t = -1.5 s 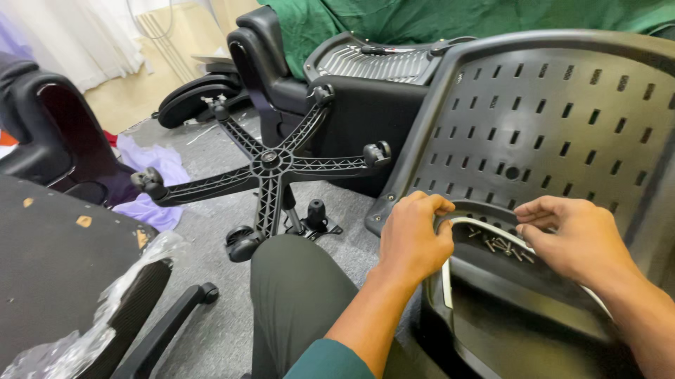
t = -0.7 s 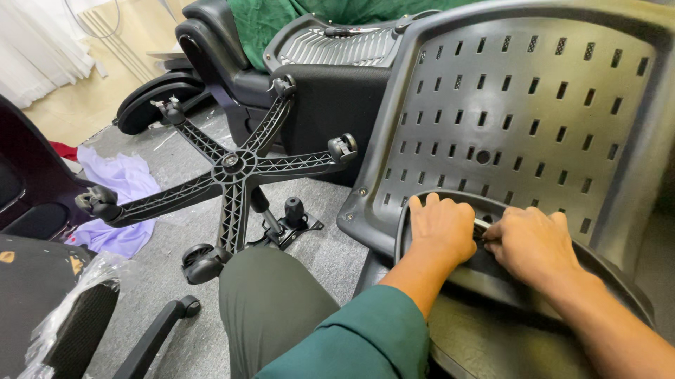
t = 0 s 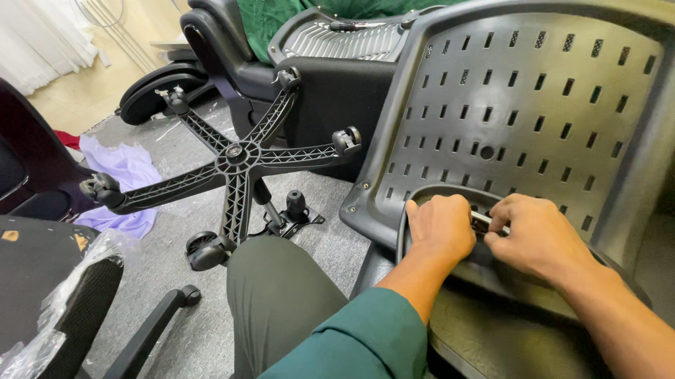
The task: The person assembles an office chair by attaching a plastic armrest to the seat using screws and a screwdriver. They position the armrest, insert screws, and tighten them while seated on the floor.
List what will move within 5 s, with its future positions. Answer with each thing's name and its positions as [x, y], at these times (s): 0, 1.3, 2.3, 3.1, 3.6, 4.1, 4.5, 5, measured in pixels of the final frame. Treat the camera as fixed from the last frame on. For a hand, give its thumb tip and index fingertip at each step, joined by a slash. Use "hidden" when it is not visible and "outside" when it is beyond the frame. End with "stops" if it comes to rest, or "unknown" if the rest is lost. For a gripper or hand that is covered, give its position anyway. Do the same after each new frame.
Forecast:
metal screw: hidden [151, 243] outside outside outside outside stops
metal screw: hidden [205, 221] outside outside outside stops
left hand: [461, 231]/[462, 227] [201, 236]/[195, 216] outside outside outside outside [138, 290]/[132, 280] [290, 251]/[287, 247]
right hand: [489, 235]/[492, 229] [248, 211]/[249, 210] outside outside outside [65, 310]/[67, 291] [175, 265]/[179, 247] [316, 234]/[319, 217]

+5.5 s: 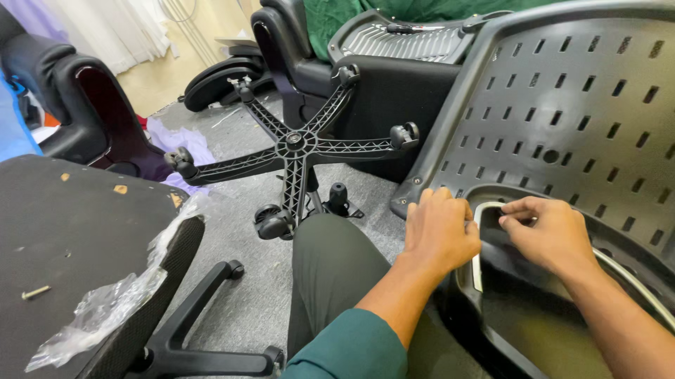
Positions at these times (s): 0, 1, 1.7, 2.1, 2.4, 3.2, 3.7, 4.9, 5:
metal screw: hidden hidden hidden hidden [457, 204] [285, 214] [122, 251] [8, 312] [12, 313]
metal screw: hidden hidden hidden hidden [477, 194] [263, 227] [44, 286] outside outside
left hand: [472, 228]/[468, 222] [496, 221]/[496, 213] [497, 235]/[499, 227] [488, 216]/[492, 203] [454, 212]/[459, 205] [308, 212]/[305, 209] [180, 236]/[181, 234] [74, 291]/[69, 287] [77, 294]/[68, 290]
right hand: [504, 221]/[507, 210] [539, 243]/[551, 243] [540, 240]/[539, 239] [524, 217]/[527, 202] [487, 202]/[487, 198] [333, 212]/[333, 210] [237, 221]/[240, 217] [104, 275]/[111, 265] [108, 278]/[117, 265]

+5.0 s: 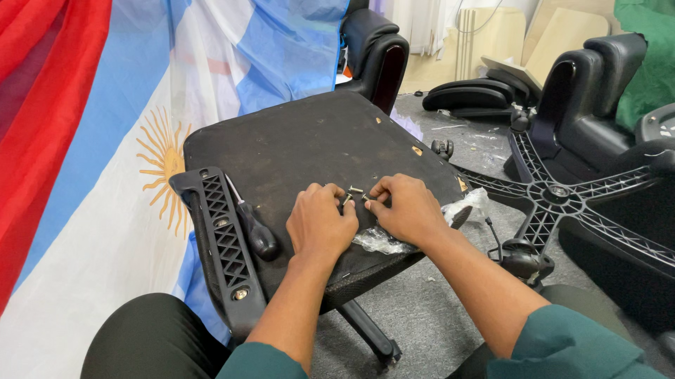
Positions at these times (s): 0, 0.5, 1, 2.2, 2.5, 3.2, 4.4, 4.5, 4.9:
metal screw: [347, 198] [342, 204] [318, 203] stops
metal screw: [365, 198] [349, 212] stops
left hand: [350, 205]/[341, 198] [339, 210]/[327, 202] [309, 209]/[306, 199] [208, 203]/[203, 225] [209, 201]/[198, 224] [205, 192]/[200, 215] [197, 176]/[183, 175] [220, 172]/[213, 172] [342, 178]/[337, 179]
right hand: [370, 206]/[376, 199] [365, 221]/[374, 208] [371, 228]/[378, 217] [420, 193]/[436, 194] [428, 182]/[430, 186] [428, 185]/[434, 183] [413, 203]/[434, 206] [412, 208]/[432, 212] [403, 219]/[426, 225]

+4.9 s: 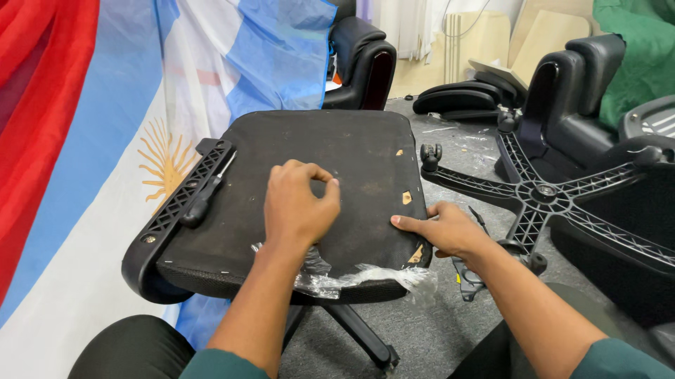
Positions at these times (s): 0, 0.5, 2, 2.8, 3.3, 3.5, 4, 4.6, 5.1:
black chair seat: [306, 198] [284, 193] stops
black plastic loop armrest: hidden hidden outside outside outside outside outside [551, 279] [455, 248]
left hand: [333, 184]/[328, 185] [429, 204]/[419, 193] outside outside/[659, 347] outside outside [668, 218]/[620, 226] [537, 212]/[490, 201] [431, 197]/[419, 187]
right hand: [395, 223]/[419, 228] [449, 213]/[460, 213] outside outside outside outside outside [609, 268]/[631, 279] [502, 237]/[526, 244]

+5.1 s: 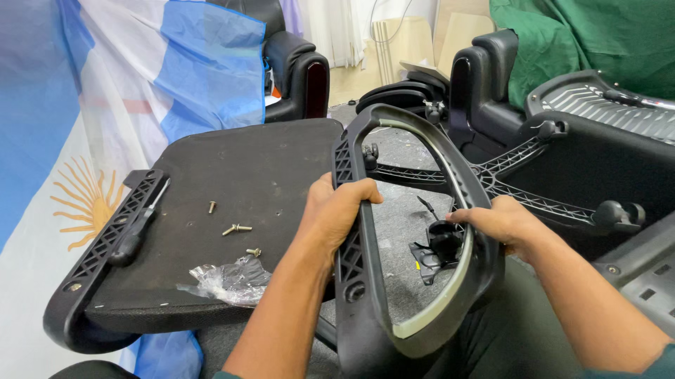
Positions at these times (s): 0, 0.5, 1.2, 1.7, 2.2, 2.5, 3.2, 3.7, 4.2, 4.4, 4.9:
black plastic loop armrest: [411, 237] [358, 230] [351, 236] [357, 235] [362, 233] [362, 236] [359, 237] [358, 233] [358, 231] [357, 232] [346, 244]
left hand: [377, 192]/[366, 184] [343, 184]/[335, 172] [359, 186]/[336, 190] [344, 193]/[335, 192] [343, 193]/[329, 184] [349, 199]/[335, 189] [344, 204]/[334, 198] [349, 211]/[330, 193] [350, 209]/[331, 197] [347, 210]/[329, 197] [331, 226]/[329, 209]
right hand: [454, 220]/[476, 223] [392, 215]/[401, 210] [347, 216]/[346, 193] [354, 218]/[349, 204] [361, 210]/[356, 203] [366, 213]/[366, 207] [360, 212]/[361, 198] [358, 207]/[357, 184] [353, 206]/[355, 180] [354, 208]/[352, 184] [349, 229]/[356, 194]

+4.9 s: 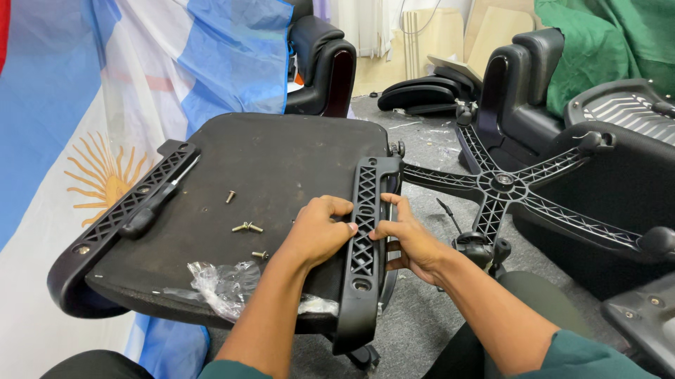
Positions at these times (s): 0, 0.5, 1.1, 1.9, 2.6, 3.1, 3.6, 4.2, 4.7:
black plastic loop armrest: [367, 247] [356, 260] [353, 265] [356, 265] [358, 264] [360, 261] [358, 261] [357, 264] [358, 266]
black-handled screwdriver: [151, 208] [151, 208] [151, 208] [151, 208] [151, 208] [151, 208] [143, 195] [162, 199] [246, 202]
left hand: [353, 228]/[350, 209] [344, 242]/[346, 218] [343, 248]/[347, 227] [343, 248]/[343, 222] [345, 249]/[344, 225] [237, 208]/[234, 198] [155, 218]/[127, 214] [197, 203]/[169, 198] [313, 193]/[295, 183]
right hand: [373, 233]/[380, 195] [366, 230]/[390, 191] [354, 235]/[396, 195] [356, 237]/[392, 198] [345, 231]/[393, 198] [349, 227]/[396, 193] [346, 231]/[389, 191] [345, 238]/[346, 202] [340, 238]/[348, 170]

